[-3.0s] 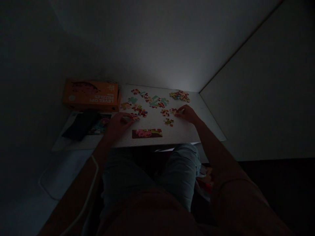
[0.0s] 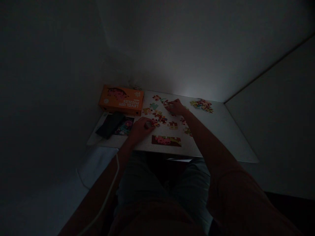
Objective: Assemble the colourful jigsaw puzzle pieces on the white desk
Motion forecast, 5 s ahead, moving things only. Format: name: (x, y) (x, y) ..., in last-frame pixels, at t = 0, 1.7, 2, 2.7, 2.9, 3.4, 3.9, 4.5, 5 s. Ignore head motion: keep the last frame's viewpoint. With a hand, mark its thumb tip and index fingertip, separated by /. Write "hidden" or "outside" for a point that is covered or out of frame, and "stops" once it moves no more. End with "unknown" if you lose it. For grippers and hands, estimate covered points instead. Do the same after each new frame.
small brown and green puzzle piece with white stripes: (167, 105) hidden hidden (198, 121) stops
brown and olive puzzle edge piece: (157, 115) (157, 115) (157, 115) (157, 116) (156, 114) (186, 126) (188, 141) stops
left hand: (154, 127)/(153, 124) (153, 128)/(153, 124) (154, 128)/(153, 124) (152, 126)/(149, 118) (153, 126)/(149, 118) (154, 126)/(150, 120) stops

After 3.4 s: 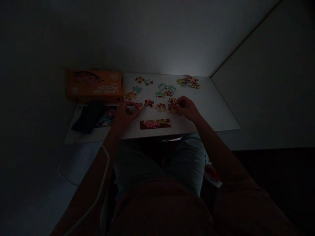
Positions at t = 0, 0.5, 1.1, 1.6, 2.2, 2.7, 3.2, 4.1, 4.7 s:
small brown and green puzzle piece with white stripes: (185, 100) (185, 100) (185, 100) (185, 100) (185, 100) (185, 100) (185, 100) (185, 100) (191, 102)
brown and olive puzzle edge piece: (172, 106) (178, 122) (175, 122) stops
green puzzle piece with dark spots: (177, 111) (177, 111) (177, 111) (177, 111) (177, 111) (177, 111) (177, 110) (189, 106) (189, 106)
right hand: (171, 106)/(177, 104) (177, 119)/(181, 119) (174, 119)/(177, 120) (171, 136)/(170, 126) (169, 136)/(169, 124) (165, 138)/(167, 122) (180, 116)/(182, 108) (163, 110)/(164, 101) (190, 104)/(192, 99)

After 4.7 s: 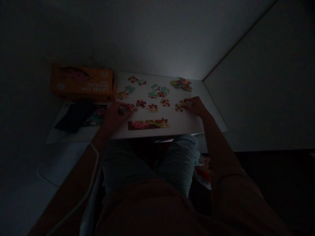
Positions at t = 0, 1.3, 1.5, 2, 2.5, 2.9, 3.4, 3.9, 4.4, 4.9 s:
brown and green puzzle piece with white fence posts: (153, 108) (153, 108) (153, 108) (152, 108) (173, 109) (182, 122) (176, 122) stops
small brown and green puzzle piece with white stripes: (183, 104) (170, 123) (170, 123) (171, 123) stops
left hand: (131, 112)/(127, 108) (131, 113)/(127, 107) (130, 113)/(127, 107) (131, 114)/(127, 108) (131, 115)/(128, 108) (132, 115)/(129, 109) (131, 115)/(129, 108) (127, 111)/(128, 106) (136, 117)/(134, 104) (136, 116)/(132, 103)
right hand: (181, 106)/(184, 102) (173, 126)/(171, 122) (173, 126)/(170, 123) (156, 113)/(155, 105) (173, 113)/(174, 107) (184, 126)/(184, 120) (181, 126)/(176, 122) (179, 127)/(176, 123) (182, 121)/(181, 118) (170, 107)/(173, 101)

